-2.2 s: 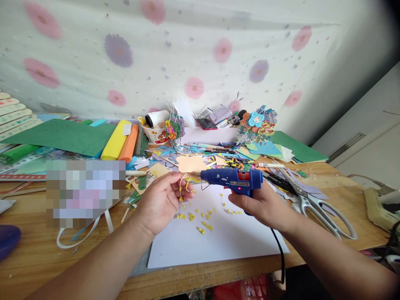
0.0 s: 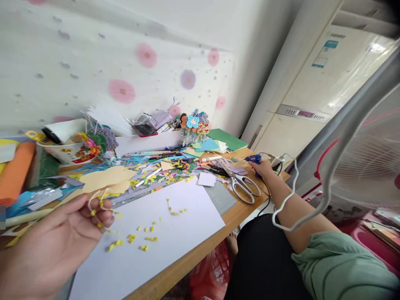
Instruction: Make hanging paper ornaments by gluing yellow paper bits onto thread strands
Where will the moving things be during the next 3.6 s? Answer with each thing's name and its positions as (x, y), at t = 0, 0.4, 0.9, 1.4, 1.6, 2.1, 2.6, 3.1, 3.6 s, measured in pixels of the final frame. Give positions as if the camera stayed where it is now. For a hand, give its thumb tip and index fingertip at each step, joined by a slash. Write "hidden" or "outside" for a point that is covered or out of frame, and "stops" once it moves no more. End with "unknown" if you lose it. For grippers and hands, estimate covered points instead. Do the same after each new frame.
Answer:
yellow paper flower ornament: (107, 180) (110, 181) (113, 183) (117, 184) (121, 184) (124, 185) stops
thread strand with yellow paper bits: (174, 211) (174, 211) (175, 212) (156, 210) (150, 210) (143, 200) (144, 205) hidden hidden
left hand: (97, 203)/(92, 201) (97, 199)/(96, 200) (101, 199)/(96, 205) (106, 201)/(101, 207) (109, 202)/(105, 207) (115, 203)/(113, 205) (112, 204)/(108, 210) (112, 204)/(107, 209) (115, 204)/(112, 204)
right hand: (251, 159)/(253, 160) (203, 186)/(201, 187) (181, 209)/(180, 213) (158, 210)/(151, 212) (149, 198)/(149, 203) (148, 190)/(136, 190) (150, 197)/(138, 203) (149, 202)/(132, 202) (143, 200)/(140, 203)

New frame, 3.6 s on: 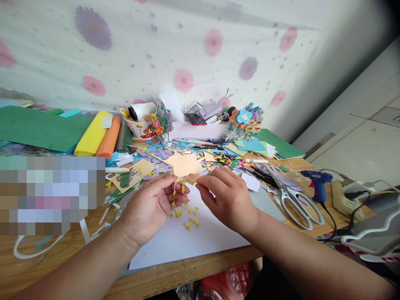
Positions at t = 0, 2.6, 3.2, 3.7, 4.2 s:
blue hot glue gun: (319, 182) hidden (247, 174) (243, 177) (244, 180)
yellow paper flower ornament: (183, 165) (166, 150) (179, 158) (183, 162) (181, 162)
thread strand with yellow paper bits: hidden (181, 178) (189, 185) (192, 190) (189, 190)
left hand: (176, 178)/(176, 178) (159, 163)/(159, 166) (172, 172)/(171, 173) (176, 174)/(177, 174) (176, 174)/(176, 173)

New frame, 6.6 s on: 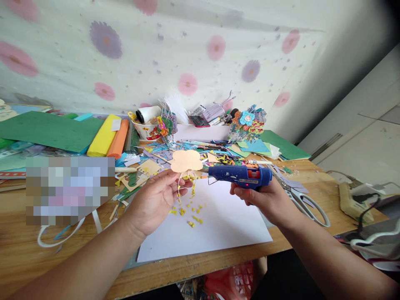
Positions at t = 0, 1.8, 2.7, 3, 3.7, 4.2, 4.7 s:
blue hot glue gun: (246, 177) hidden (325, 179) stops
yellow paper flower ornament: (186, 161) (199, 134) (230, 150) (227, 150) (210, 142) (239, 155) (196, 137)
left hand: (181, 174)/(178, 177) (194, 148)/(195, 152) (224, 170)/(221, 165) (220, 167)/(218, 164) (203, 161)/(198, 166) (231, 173)/(229, 173) (190, 155)/(190, 151)

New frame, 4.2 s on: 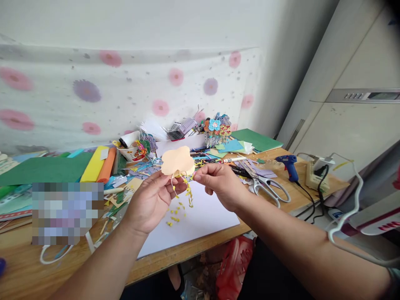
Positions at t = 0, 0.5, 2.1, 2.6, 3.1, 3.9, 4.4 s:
yellow paper flower ornament: (177, 161) (146, 155) hidden (161, 160) (162, 160) (168, 160) (170, 162)
left hand: (172, 175)/(172, 175) (143, 168)/(143, 165) unknown
right hand: (193, 177)/(197, 180) (237, 173)/(233, 164) (230, 160)/(228, 158) (228, 160)/(235, 161) (240, 171)/(233, 173) (190, 174)/(190, 172) (179, 179)/(185, 180)

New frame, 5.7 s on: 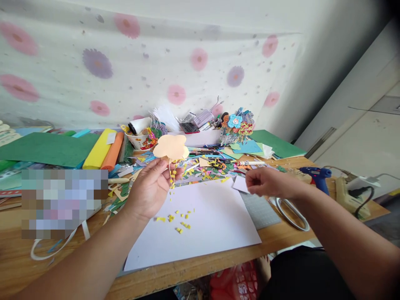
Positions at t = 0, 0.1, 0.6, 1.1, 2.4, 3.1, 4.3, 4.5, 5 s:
yellow paper flower ornament: (171, 148) (173, 148) (182, 153) (201, 157) (225, 171) (212, 152) (144, 134) (143, 138) (134, 136)
left hand: (170, 160)/(167, 164) (170, 160)/(168, 165) (177, 167)/(181, 163) (192, 177)/(193, 182) (234, 148)/(234, 154) (232, 111)/(230, 104) (144, 93)/(150, 90) (141, 93)/(146, 86) (132, 96)/(134, 93)
right hand: (251, 188)/(253, 189) (259, 175)/(260, 175) (253, 161)/(248, 163) (203, 179)/(212, 170) (231, 158)/(232, 165) (235, 147)/(232, 150) (145, 104)/(133, 77) (144, 104)/(129, 81) (167, 128)/(164, 110)

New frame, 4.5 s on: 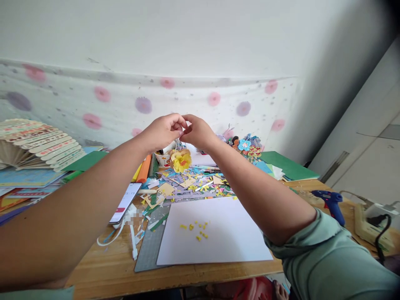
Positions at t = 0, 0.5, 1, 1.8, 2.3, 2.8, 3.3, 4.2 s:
yellow paper flower ornament: (181, 160) (178, 159) (133, 146) (149, 141) (183, 155) stops
left hand: (185, 133)/(187, 130) (180, 136)/(180, 134) (133, 110)/(138, 109) (148, 106)/(151, 104) (183, 117)/(187, 118) stops
right hand: (183, 139)/(176, 125) (196, 153)/(193, 141) (212, 182)/(210, 179) (182, 180)/(178, 173) (185, 169)/(189, 172) (190, 180)/(189, 182) (193, 193)/(197, 191) (187, 204)/(184, 190)

